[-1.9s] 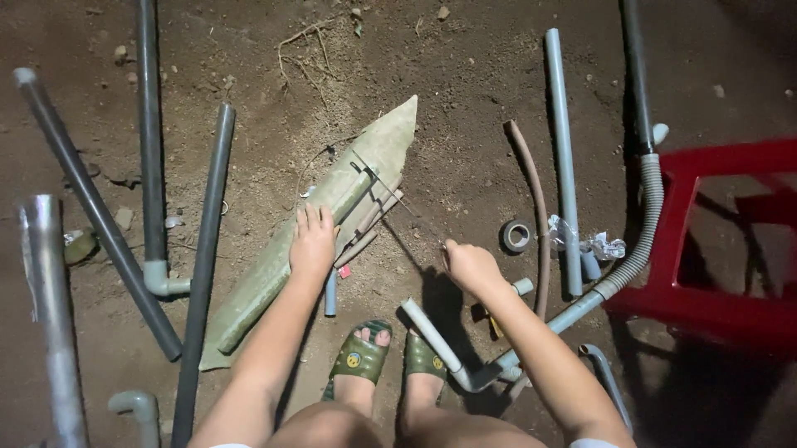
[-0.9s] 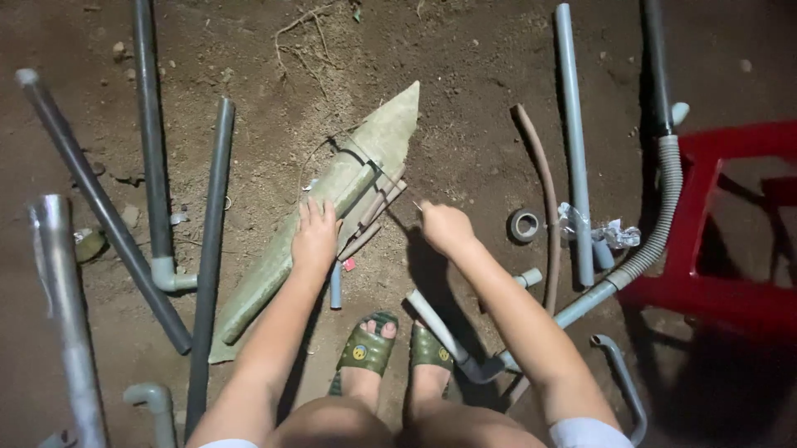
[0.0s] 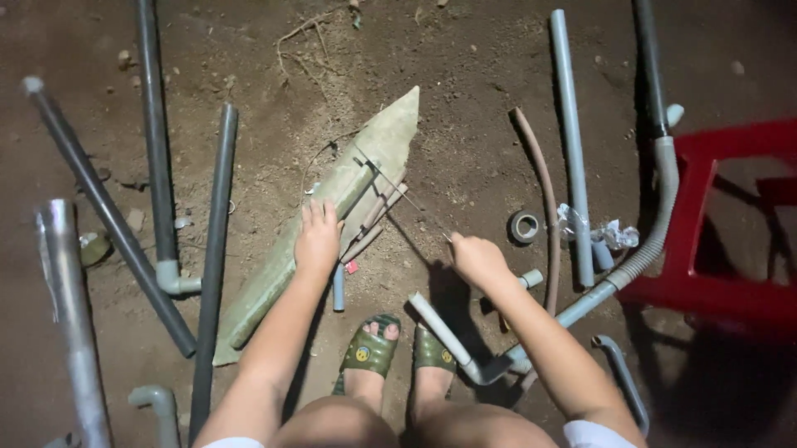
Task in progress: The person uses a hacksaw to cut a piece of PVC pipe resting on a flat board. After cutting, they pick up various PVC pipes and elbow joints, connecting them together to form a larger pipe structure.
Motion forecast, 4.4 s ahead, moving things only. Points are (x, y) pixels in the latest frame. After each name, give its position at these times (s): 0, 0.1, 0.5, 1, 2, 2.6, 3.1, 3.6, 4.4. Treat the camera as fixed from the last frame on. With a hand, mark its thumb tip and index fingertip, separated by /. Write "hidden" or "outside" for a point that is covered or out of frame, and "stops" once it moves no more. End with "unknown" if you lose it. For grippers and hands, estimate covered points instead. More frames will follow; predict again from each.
hacksaw blade with foil-wrapped handle: (421, 210) (399, 195) (429, 220) (405, 195) (407, 191) (409, 200) (427, 212) (411, 198) (433, 215)
right hand: (454, 253)/(460, 249) (432, 232)/(435, 230) (461, 262)/(468, 261) (440, 234)/(444, 232) (440, 233)/(441, 232) (447, 241)/(446, 240) (465, 254)/(465, 253) (451, 234)/(449, 235) (477, 254)/(475, 251)

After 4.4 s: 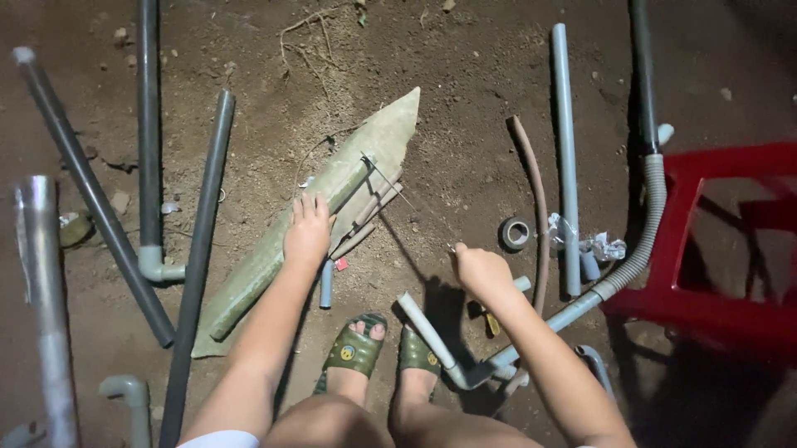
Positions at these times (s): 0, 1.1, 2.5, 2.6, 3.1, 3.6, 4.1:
hacksaw blade with foil-wrapped handle: (426, 219) (397, 194) (408, 200) (424, 219) (402, 190) (383, 174) (399, 190)
right hand: (466, 261)/(465, 258) (426, 232)/(426, 232) (442, 243)/(442, 243) (460, 263)/(459, 259) (433, 228)/(433, 227) (413, 205)/(413, 207) (431, 230)/(432, 231)

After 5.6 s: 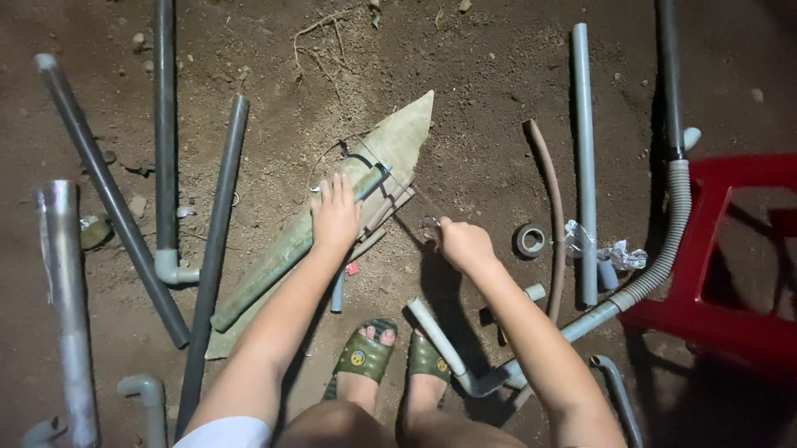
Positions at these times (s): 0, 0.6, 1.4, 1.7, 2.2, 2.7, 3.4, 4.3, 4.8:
hacksaw blade with foil-wrapped handle: (413, 193) (394, 178) (402, 190) (440, 228) (413, 199) (395, 178) (433, 227) stops
right hand: (447, 235)/(448, 233) (424, 214)/(427, 215) (430, 232)/(435, 232) (470, 270)/(476, 268) (442, 236)/(448, 235) (420, 212)/(425, 212) (458, 267)/(464, 270) (456, 257)/(461, 257) (454, 265)/(460, 266)

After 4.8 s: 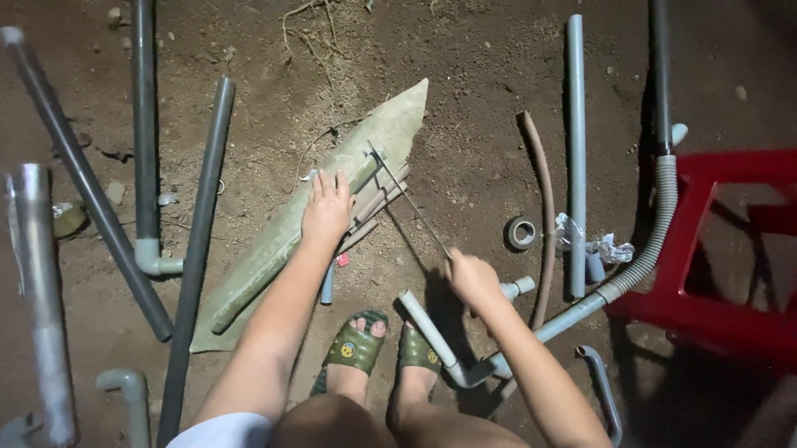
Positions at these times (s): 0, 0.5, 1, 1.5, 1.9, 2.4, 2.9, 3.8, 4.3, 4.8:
hacksaw blade with foil-wrapped handle: (425, 223) (392, 175) (398, 185) (424, 212) (412, 202) (392, 180) (387, 173) (390, 175) (392, 175) (413, 214)
right hand: (448, 264)/(454, 264) (415, 213)/(421, 212) (419, 222)/(423, 224) (450, 254)/(455, 253) (436, 243)/(441, 243) (421, 219)/(427, 221) (415, 212)/(416, 212) (419, 210)/(420, 212) (424, 212)/(422, 213) (435, 255)/(441, 258)

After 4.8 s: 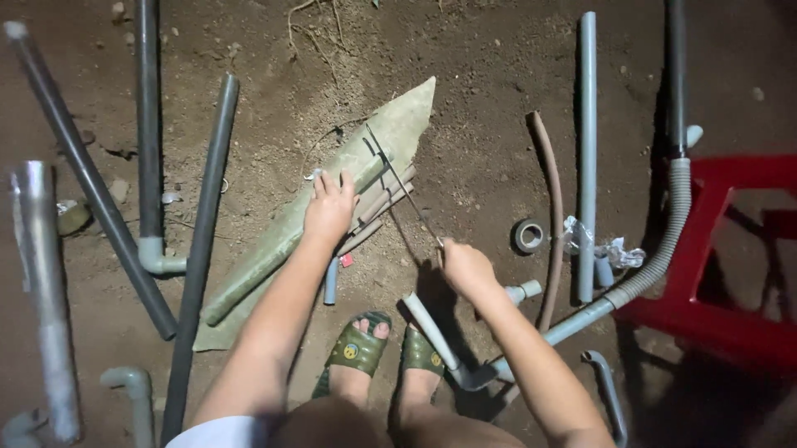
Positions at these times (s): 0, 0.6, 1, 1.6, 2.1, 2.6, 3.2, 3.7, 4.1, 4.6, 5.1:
hacksaw blade with foil-wrapped handle: (420, 213) (423, 212) (396, 172) (396, 174) (422, 211) (412, 196) (406, 189) (391, 168) (429, 223) (422, 212) (402, 183)
right hand: (442, 254)/(449, 257) (446, 254)/(451, 256) (418, 209)/(424, 213) (418, 211)/(423, 214) (444, 251)/(450, 255) (432, 233)/(439, 236) (427, 230)/(434, 233) (416, 208)/(423, 210) (449, 265)/(455, 269) (442, 254)/(448, 256) (424, 220)/(428, 224)

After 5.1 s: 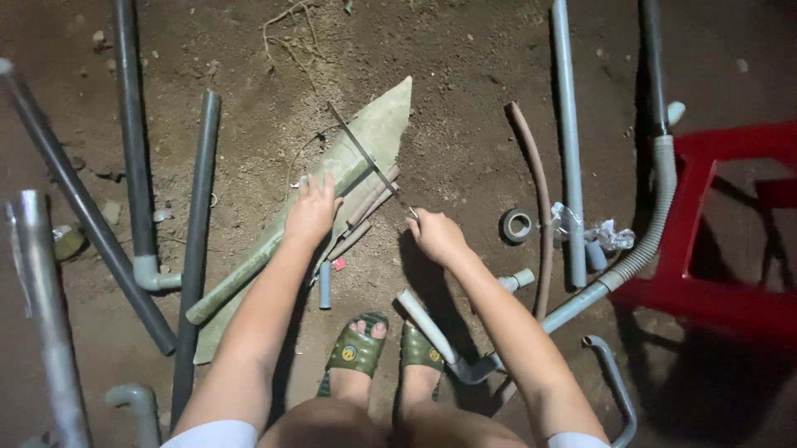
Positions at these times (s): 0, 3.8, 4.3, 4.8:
hacksaw blade with foil-wrapped handle: (391, 187) (421, 211) stops
grey-green PVC pipe: (284, 239) (274, 203) (281, 211) (281, 211)
dark PVC pipe with light grey elbow: (135, 136) (135, 136) (131, 93) (158, 96)
left hand: (340, 201)/(325, 172) (275, 185)/(276, 186) (165, 248)/(134, 245) (177, 246)/(157, 241)

